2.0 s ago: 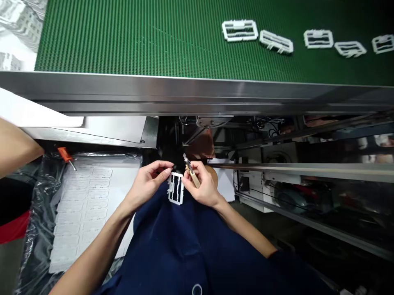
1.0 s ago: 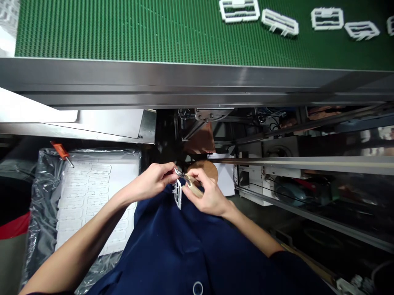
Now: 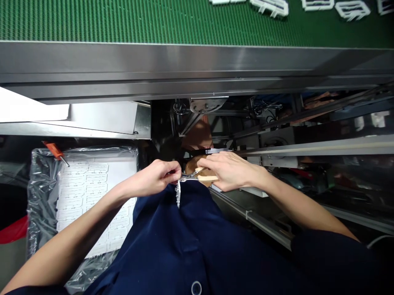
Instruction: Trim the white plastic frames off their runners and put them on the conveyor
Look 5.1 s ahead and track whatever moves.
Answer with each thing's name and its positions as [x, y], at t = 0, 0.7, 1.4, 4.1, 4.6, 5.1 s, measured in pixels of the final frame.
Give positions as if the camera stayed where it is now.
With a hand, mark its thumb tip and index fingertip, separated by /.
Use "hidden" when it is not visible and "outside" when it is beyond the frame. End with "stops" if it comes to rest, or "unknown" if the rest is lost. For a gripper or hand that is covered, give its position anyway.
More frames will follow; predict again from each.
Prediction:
wooden-handled cutting pliers: [200, 175] [211, 163] [213, 172] outside outside outside
white plastic frame: [178, 193] [182, 185] [185, 179] hidden hidden hidden
left hand: [176, 177]/[173, 182] [190, 177]/[190, 172] [188, 157]/[200, 163] unknown
right hand: [212, 177]/[203, 171] [214, 172]/[214, 166] [218, 178]/[215, 165] outside outside outside

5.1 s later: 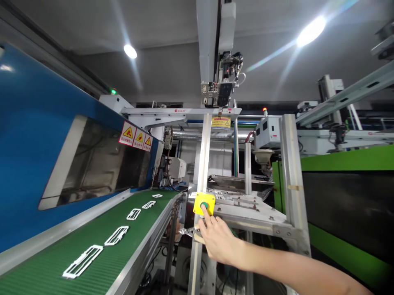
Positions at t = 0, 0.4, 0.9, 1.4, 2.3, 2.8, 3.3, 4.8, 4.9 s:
wooden-handled cutting pliers: [193, 234] [199, 253] hidden hidden hidden hidden hidden hidden outside
right hand: [209, 242]/[202, 226] [198, 270]/[198, 260] unknown

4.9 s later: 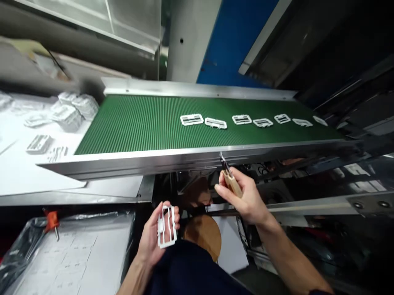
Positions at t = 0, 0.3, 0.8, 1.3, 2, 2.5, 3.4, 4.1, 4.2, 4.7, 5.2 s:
wooden-handled cutting pliers: [229, 177] [184, 107] [187, 86] [184, 194] [190, 201] [190, 202] [199, 234] [202, 238] [203, 238] [206, 235] [213, 220]
white plastic frame: [167, 226] [152, 242] [143, 236] [151, 238] [153, 230] [154, 226] [162, 240] [171, 238] [171, 238] [172, 238] [170, 253]
white plastic frame: [191, 120] [188, 117] [178, 107] [176, 220] [181, 227] [182, 227] [178, 263] [183, 265] [184, 266] [184, 265] [177, 246]
left hand: [164, 204]/[170, 202] [154, 213]/[156, 213] [146, 204]/[154, 202] [167, 213]/[164, 215] [173, 210]/[171, 211] [174, 210]/[170, 216] [178, 242]/[176, 245] [184, 239]/[183, 245] [184, 238]/[183, 246] [187, 236]/[183, 243] [182, 224]/[189, 223]
right hand: [217, 186]/[223, 185] [196, 119]/[191, 111] [179, 113]/[184, 104] [178, 213]/[181, 207] [183, 222]/[187, 211] [184, 221]/[187, 211] [201, 248]/[196, 231] [216, 243]/[205, 231] [215, 242]/[208, 233] [219, 239]/[221, 240] [211, 230]/[214, 226]

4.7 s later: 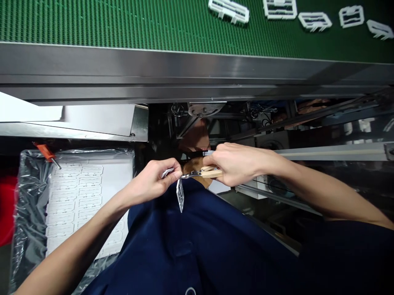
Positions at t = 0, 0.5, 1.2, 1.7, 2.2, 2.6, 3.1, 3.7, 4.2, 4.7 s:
wooden-handled cutting pliers: [203, 172] [211, 160] [203, 168] [203, 163] [199, 165] [201, 168] [201, 169] [193, 149] [180, 162] [196, 151]
white plastic frame: [167, 173] [167, 185] [166, 185] [167, 185] [168, 185] [167, 185] [167, 185] [168, 185] [172, 189] [169, 186]
white plastic frame: [180, 194] [173, 180] [170, 180] [170, 180] [170, 180] [169, 180] [169, 180] [171, 180] [175, 186] [172, 184]
left hand: [183, 172]/[179, 178] [178, 163]/[185, 162] [170, 159]/[185, 163] [171, 159]/[185, 163] [171, 158]/[185, 163] [171, 160]/[185, 164] [171, 159]/[185, 163] [172, 157]/[185, 156] [178, 162]/[187, 163] [172, 158]/[185, 160]
right hand: [217, 176]/[219, 177] [209, 169]/[212, 165] [204, 173]/[202, 167] [203, 170]/[205, 168] [201, 172]/[199, 163] [204, 173]/[201, 167] [204, 174]/[204, 174] [186, 160]/[190, 156] [178, 172]/[177, 162] [188, 162]/[192, 158]

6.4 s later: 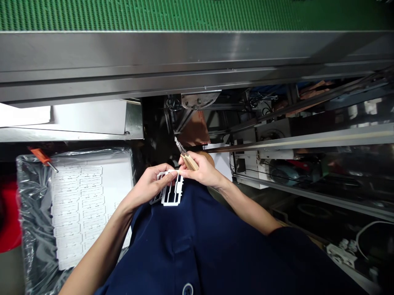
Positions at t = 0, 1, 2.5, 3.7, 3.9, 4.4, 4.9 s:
wooden-handled cutting pliers: [186, 157] [185, 145] [171, 126] [167, 129] [151, 127] [143, 139] [139, 173]
white plastic frame: [157, 190] [152, 179] [128, 168] [80, 168] [97, 172] [112, 172] [137, 184]
white plastic frame: [172, 188] [165, 164] [133, 142] [71, 138] [96, 143] [114, 159] [135, 178]
left hand: [177, 174]/[176, 181] [155, 155]/[155, 155] [118, 144]/[116, 143] [46, 142]/[48, 142] [77, 145]/[77, 143] [58, 161]/[92, 147] [123, 172]/[125, 169]
right hand: [179, 176]/[181, 165] [174, 161]/[179, 152] [157, 140]/[161, 133] [155, 142]/[157, 135] [139, 142]/[144, 137] [130, 155]/[139, 149] [139, 181]/[142, 177]

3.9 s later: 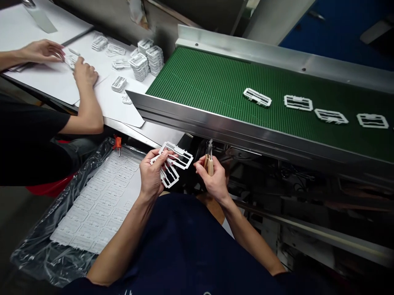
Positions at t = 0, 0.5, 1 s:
wooden-handled cutting pliers: [209, 160] [197, 164] [171, 185]
white plastic frame: [166, 171] [168, 175] [164, 193]
white plastic frame: [176, 155] [174, 167] [165, 188]
left hand: [169, 152]/[167, 151] [151, 155]/[167, 155] [161, 178]/[162, 176]
right hand: [198, 165]/[200, 163] [185, 170]/[190, 169] [168, 192]/[171, 190]

